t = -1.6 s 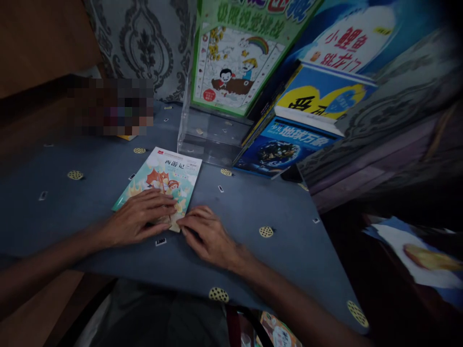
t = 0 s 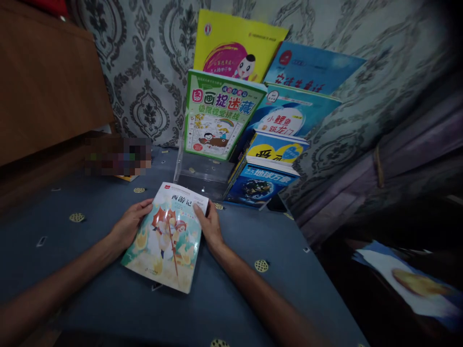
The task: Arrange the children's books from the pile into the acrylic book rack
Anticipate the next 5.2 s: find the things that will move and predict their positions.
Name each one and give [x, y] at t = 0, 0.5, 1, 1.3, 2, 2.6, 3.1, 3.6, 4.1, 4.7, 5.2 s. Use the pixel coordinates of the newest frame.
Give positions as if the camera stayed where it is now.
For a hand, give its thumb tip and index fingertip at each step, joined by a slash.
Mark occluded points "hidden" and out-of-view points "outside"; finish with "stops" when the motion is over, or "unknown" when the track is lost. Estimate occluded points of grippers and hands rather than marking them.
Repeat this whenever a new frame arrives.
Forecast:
white and teal Journey to the West book: [169, 234] [176, 228] [188, 219] [189, 227] [187, 229] [186, 228] [188, 227] [188, 217] [191, 209] [191, 204] [191, 203]
left hand: [158, 208]/[158, 201] [171, 221]/[173, 214] [178, 217]/[180, 210] [181, 232]/[180, 223] [178, 233]/[180, 228] [180, 232]/[180, 227] [181, 231]/[181, 226] [171, 217]/[172, 210] [175, 211]/[180, 199] [179, 210]/[182, 206] [180, 211]/[184, 210]
right hand: [195, 205]/[199, 197] [193, 216]/[191, 209] [205, 219]/[196, 212] [199, 232]/[196, 221] [196, 235]/[195, 229] [197, 236]/[195, 227] [197, 234]/[197, 223] [214, 219]/[208, 213] [213, 214]/[207, 211] [209, 216]/[207, 204] [207, 221]/[205, 207]

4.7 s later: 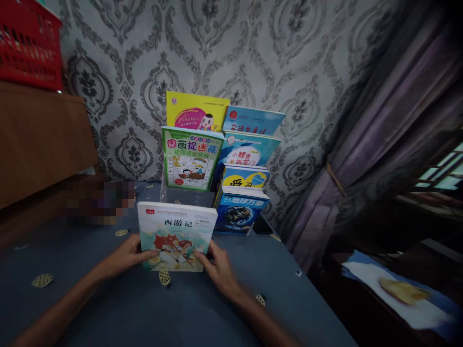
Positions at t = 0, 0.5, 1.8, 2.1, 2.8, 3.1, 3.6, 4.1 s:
white and teal Journey to the West book: [175, 242] [175, 241] [177, 239] [177, 238] [183, 216] [184, 222] [187, 186] [195, 138]
left hand: [161, 252]/[166, 245] [163, 252]/[168, 250] [159, 255]/[166, 244] [163, 248]/[166, 239] [171, 228]/[170, 218] [170, 233]/[171, 225] [170, 195]/[167, 184] [175, 153]/[168, 139]
right hand: [194, 252]/[192, 240] [193, 259]/[191, 243] [200, 252]/[195, 246] [201, 250]/[198, 250] [204, 230]/[202, 229] [204, 236]/[202, 237] [208, 201]/[207, 199] [215, 156]/[215, 153]

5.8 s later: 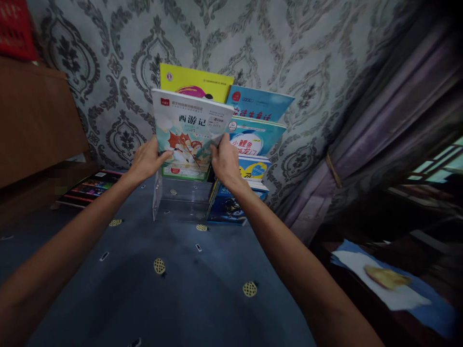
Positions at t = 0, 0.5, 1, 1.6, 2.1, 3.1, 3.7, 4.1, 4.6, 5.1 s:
white and teal Journey to the West book: [188, 138] [186, 139] [189, 141] [189, 142] [185, 149] [184, 149] [184, 149] [182, 148] [185, 147] [188, 148]
left hand: [171, 151]/[165, 143] [173, 150]/[165, 143] [172, 151]/[165, 139] [172, 120]/[168, 97] [165, 135]/[165, 107] [163, 150]/[165, 136] [162, 168]/[162, 148] [160, 174]/[162, 153] [160, 165]/[158, 145] [125, 191]/[123, 179]
right hand: [210, 146]/[211, 140] [205, 152]/[219, 132] [208, 151]/[214, 137] [211, 142]/[217, 120] [208, 144]/[203, 123] [203, 142]/[200, 121] [191, 167]/[188, 149] [187, 175]/[184, 157] [195, 172]/[199, 159] [184, 218]/[176, 211]

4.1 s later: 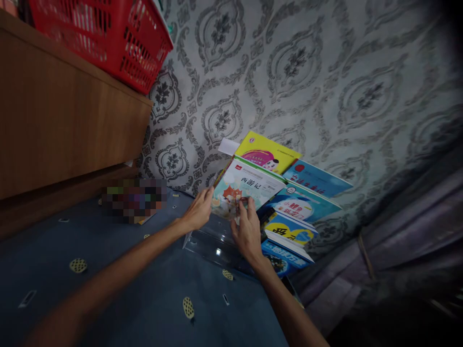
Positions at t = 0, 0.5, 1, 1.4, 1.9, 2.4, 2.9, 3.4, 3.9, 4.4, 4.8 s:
red and black folk culture book: [136, 200] [136, 200] [144, 201] [132, 201] [130, 206] [136, 227] [162, 291] [176, 302] [194, 307] [188, 304] [192, 306]
left hand: [208, 206]/[215, 188] [211, 198]/[214, 179] [168, 209]/[168, 197] [146, 217]/[143, 200] [134, 224]/[144, 207] [150, 244]/[147, 248] [197, 302]/[190, 283] [161, 264]/[153, 259] [179, 287]/[190, 281] [180, 284]/[183, 271] [181, 284]/[182, 272]
right hand: [234, 217]/[237, 200] [242, 216]/[247, 205] [224, 262]/[216, 251] [207, 287]/[198, 281] [207, 289]/[197, 284] [205, 289]/[197, 285] [205, 290]/[196, 285] [212, 292]/[204, 283] [185, 316]/[186, 281] [209, 311]/[210, 285] [210, 326]/[209, 331]

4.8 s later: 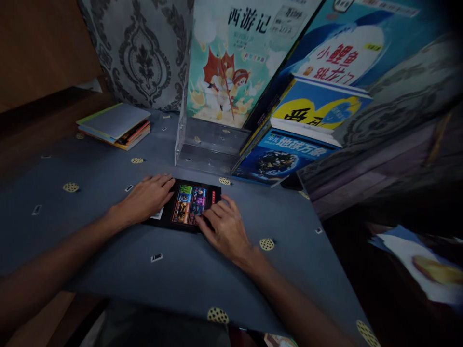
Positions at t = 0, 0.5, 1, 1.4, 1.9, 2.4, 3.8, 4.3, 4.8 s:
red and black folk culture book: [182, 204] [179, 211] [181, 208] [179, 207] [177, 206] [172, 213] [183, 224] [178, 207] [177, 209]
left hand: [171, 191]/[175, 183] [171, 190]/[162, 194] [170, 193]/[156, 202] [174, 186]/[167, 194] [173, 187]/[179, 177] [175, 189]/[183, 181] [173, 192]/[188, 184] [168, 182]/[169, 180] [169, 184]/[170, 183]
right hand: [196, 215]/[199, 218] [197, 230]/[190, 215] [210, 208]/[201, 199] [201, 211]/[200, 196] [185, 196]/[191, 180] [195, 227]/[195, 209] [180, 262]/[195, 222] [188, 238]/[191, 208] [191, 212]/[198, 194]

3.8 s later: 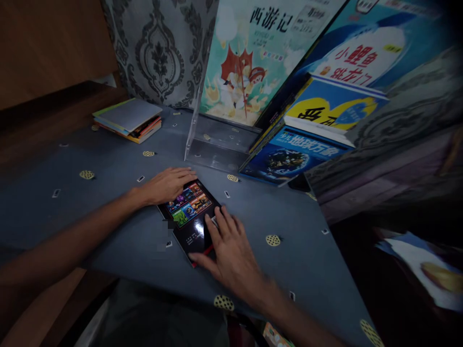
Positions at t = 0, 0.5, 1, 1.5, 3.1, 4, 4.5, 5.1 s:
red and black folk culture book: [192, 216] [187, 199] [186, 202] [187, 200] [194, 188] [185, 212] [203, 168] [184, 207]
left hand: [183, 185]/[197, 178] [178, 175]/[179, 174] [179, 177]/[179, 176] [179, 178]/[183, 177] unknown
right hand: [189, 251]/[204, 214] [197, 229]/[200, 201] [200, 205]/[207, 189] [205, 235]/[209, 204] [222, 204]/[214, 187] [222, 199]/[211, 196] [227, 190]/[219, 184] [212, 203]/[205, 195]

